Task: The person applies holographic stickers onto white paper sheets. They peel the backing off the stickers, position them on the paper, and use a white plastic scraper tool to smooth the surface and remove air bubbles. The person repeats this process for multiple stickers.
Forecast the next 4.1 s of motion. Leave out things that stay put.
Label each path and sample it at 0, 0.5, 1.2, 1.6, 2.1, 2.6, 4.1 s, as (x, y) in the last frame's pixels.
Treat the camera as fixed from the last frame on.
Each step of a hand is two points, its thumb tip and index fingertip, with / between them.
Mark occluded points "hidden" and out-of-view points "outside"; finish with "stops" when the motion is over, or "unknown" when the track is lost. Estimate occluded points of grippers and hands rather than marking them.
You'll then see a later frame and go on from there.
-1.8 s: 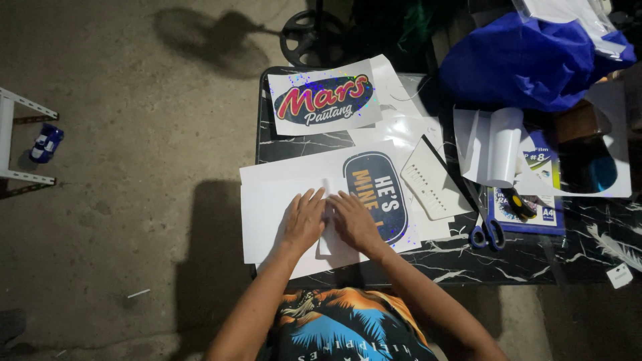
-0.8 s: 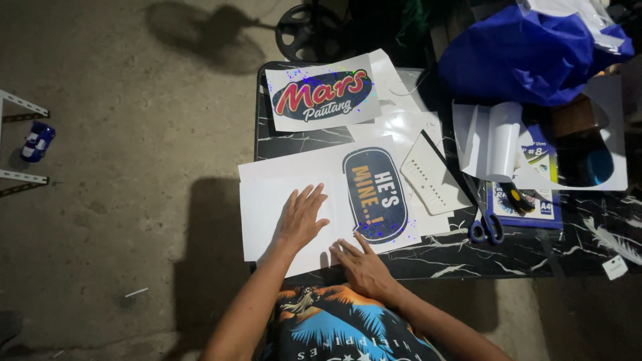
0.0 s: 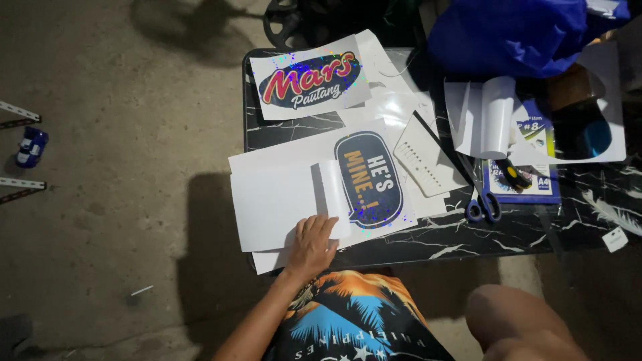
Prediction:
white sheet with HE'S MINE sticker: (323, 195) (323, 195) (323, 201) (327, 203) (347, 198) (344, 187) (344, 187)
SHE'S MINE holographic sticker: (282, 206) (318, 218) (393, 226) (415, 243) (396, 223) (319, 213) (311, 198)
left hand: (336, 243)/(336, 219) (300, 288)/(292, 254) (272, 216)/(256, 203) (257, 230)/(243, 220) (277, 225)/(260, 210) (279, 214)/(267, 197) (277, 210)/(272, 184)
right hand: (425, 347)/(420, 294) (400, 189)/(408, 137) (440, 203)/(436, 195) (458, 223)/(455, 212) (433, 198)/(430, 191) (338, 175)/(338, 176) (329, 187)/(330, 162)

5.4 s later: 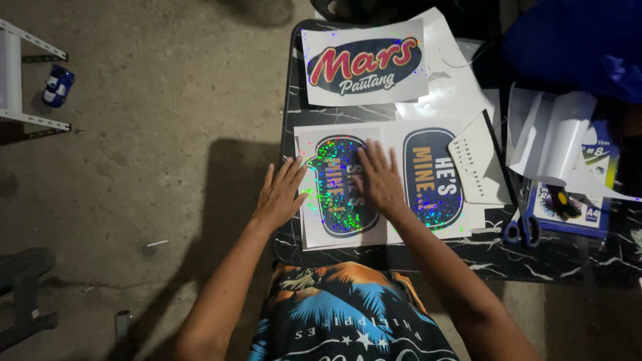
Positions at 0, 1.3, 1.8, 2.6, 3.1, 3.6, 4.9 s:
white sheet with HE'S MINE sticker: (382, 182) (382, 182) (382, 182) (386, 191) (379, 204) (339, 194) (322, 195)
SHE'S MINE holographic sticker: (343, 187) (344, 190) (343, 189) (344, 195) (332, 215) (291, 230) (357, 191)
white plastic scraper: (478, 164) (478, 164) (478, 164) (482, 167) (482, 174) (487, 175) (466, 166)
left hand: (306, 194)/(305, 165) (312, 171)/(310, 140) (313, 169)/(310, 139) (333, 168)/(331, 127) (326, 155)/(318, 145) (234, 156)/(234, 159) (356, 244)/(346, 231)
right hand: (354, 176)/(362, 148) (320, 169)/(320, 141) (343, 159)/(348, 134) (452, 197)/(471, 184) (452, 200)/(469, 188) (468, 201)/(479, 191) (461, 173)/(471, 155)

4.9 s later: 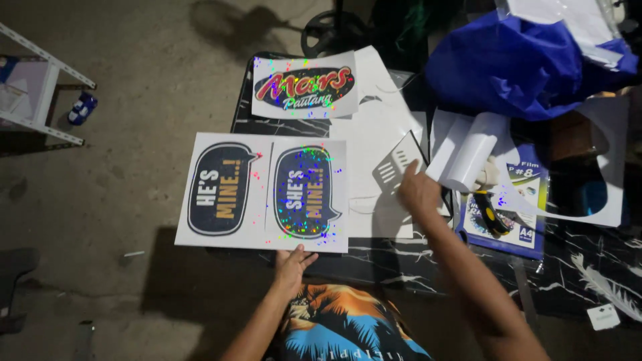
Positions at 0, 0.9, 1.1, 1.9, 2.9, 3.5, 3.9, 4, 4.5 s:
white sheet with HE'S MINE sticker: (265, 191) (262, 177) stops
SHE'S MINE holographic sticker: (304, 193) (304, 180) (303, 178) (303, 178) (314, 179) (324, 253) (322, 251) (320, 248) (309, 196)
white plastic scraper: (401, 170) (304, 245) (302, 238) (292, 248) (297, 238) hidden hidden hidden (301, 224)
white sticker backing paper: hidden hidden hidden hidden hidden (328, 248) (327, 247) (324, 242) (321, 180)
left hand: (301, 245)/(296, 233) (260, 204)/(260, 183) (261, 205)/(262, 184) (262, 203)/(262, 181) (281, 187)/(284, 187) (298, 214)/(296, 203) (297, 211)/(296, 203) (297, 208)/(295, 200) (298, 183)/(295, 178)
right hand: (407, 182)/(417, 166) (298, 275)/(302, 242) (307, 256)/(304, 234) (297, 267)/(299, 246) (305, 254)/(302, 234) (312, 268)/(316, 249) (310, 277)/(317, 256) (308, 275)/(317, 253) (308, 239)/(306, 221)

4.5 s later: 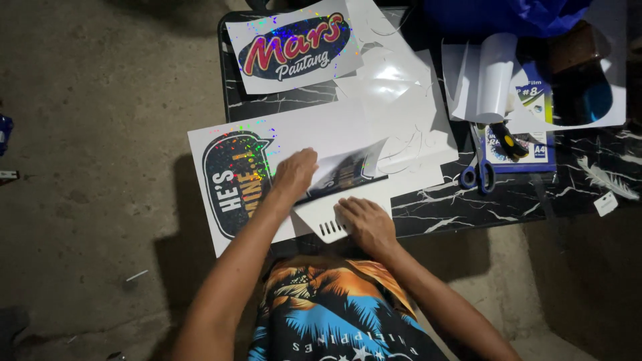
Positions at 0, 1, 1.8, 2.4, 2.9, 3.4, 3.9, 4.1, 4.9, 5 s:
SHE'S MINE holographic sticker: (341, 178) (333, 163) (331, 163) (328, 163) (330, 155) stops
white plastic scraper: (341, 209) (342, 191) (338, 174) (333, 168) (331, 154) stops
white sticker backing paper: (341, 157) (335, 116) (333, 105) (331, 107) (329, 102) (329, 98) (330, 97) (326, 95) (319, 73) (325, 59)
left hand: (317, 166)/(313, 162) (309, 137)/(311, 131) (303, 111)/(301, 101) (304, 116)/(304, 105) (305, 109)/(302, 101) (304, 105)/(299, 100) (312, 111)/(303, 101) (301, 105)/(298, 96) (296, 64)/(297, 44) (300, 48)/(302, 25)
right hand: (346, 220)/(339, 203) (347, 201)/(341, 187) (346, 188)/(337, 168) (341, 180)/(334, 161) (340, 167)/(330, 149) stops

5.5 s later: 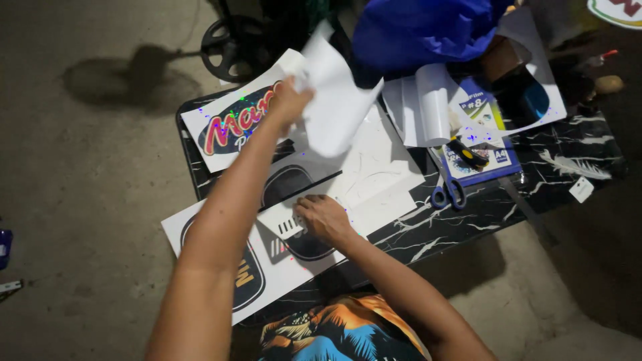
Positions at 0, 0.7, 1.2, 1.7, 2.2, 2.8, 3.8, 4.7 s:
white sheet with HE'S MINE sticker: (262, 242) (262, 242) (262, 242) (262, 242) (262, 242) (262, 242) (262, 242) (305, 228)
SHE'S MINE holographic sticker: (300, 213) (300, 213) (300, 213) (300, 213) (300, 213) (300, 213) (300, 213) (351, 207)
white plastic scraper: (299, 208) (298, 208) (289, 193) (278, 178) (303, 212) (305, 208) (272, 163) (460, 214)
white sticker backing paper: (336, 98) (388, 166) stops
left hand: (314, 92)/(297, 79) (307, 258)/(309, 255) (301, 262)/(290, 244) (288, 255)/(276, 234) (275, 252)/(245, 233) (272, 250)/(244, 233) (260, 255)/(239, 238) (227, 269)/(235, 266)
right hand: (305, 219)/(298, 210) (301, 218)/(294, 209) (297, 201)/(288, 193) (291, 185)/(278, 178) (313, 215)/(304, 205) (318, 212)/(310, 209) (293, 171)/(279, 166) (469, 224)/(470, 227)

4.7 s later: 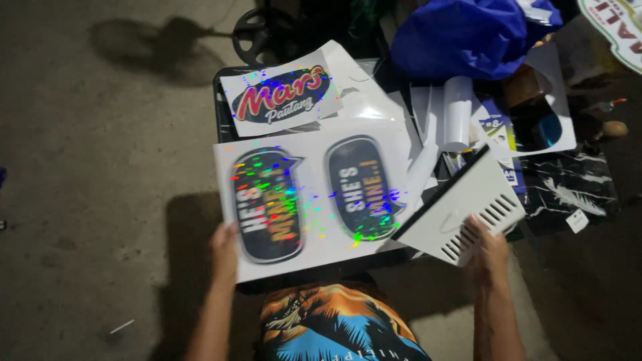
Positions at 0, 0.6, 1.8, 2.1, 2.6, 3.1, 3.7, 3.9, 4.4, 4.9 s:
white sheet with HE'S MINE sticker: (316, 198) (331, 187) (324, 174) stops
SHE'S MINE holographic sticker: (362, 188) (368, 179) (364, 168) stops
white plastic scraper: (465, 209) (415, 182) (365, 171) (365, 179) (363, 210) (374, 142) (363, 229) (321, 229) (289, 158) (305, 217)
left hand: (232, 225)/(239, 226) (285, 230)/(270, 195) (289, 240)/(279, 194) (295, 230)/(280, 195) (311, 214)/(295, 189) (312, 213)/(295, 189) (293, 225)/(288, 205) (287, 254)/(276, 237) (294, 256)/(292, 243) (286, 259)/(289, 235)
right hand: (473, 219)/(472, 222) (415, 180)/(417, 175) (369, 165)/(375, 159) (372, 183)/(378, 175) (370, 224)/(361, 202) (373, 155)/(374, 152) (379, 239)/(360, 224) (331, 239)/(314, 221) (292, 164)/(286, 161) (312, 215)/(303, 209)

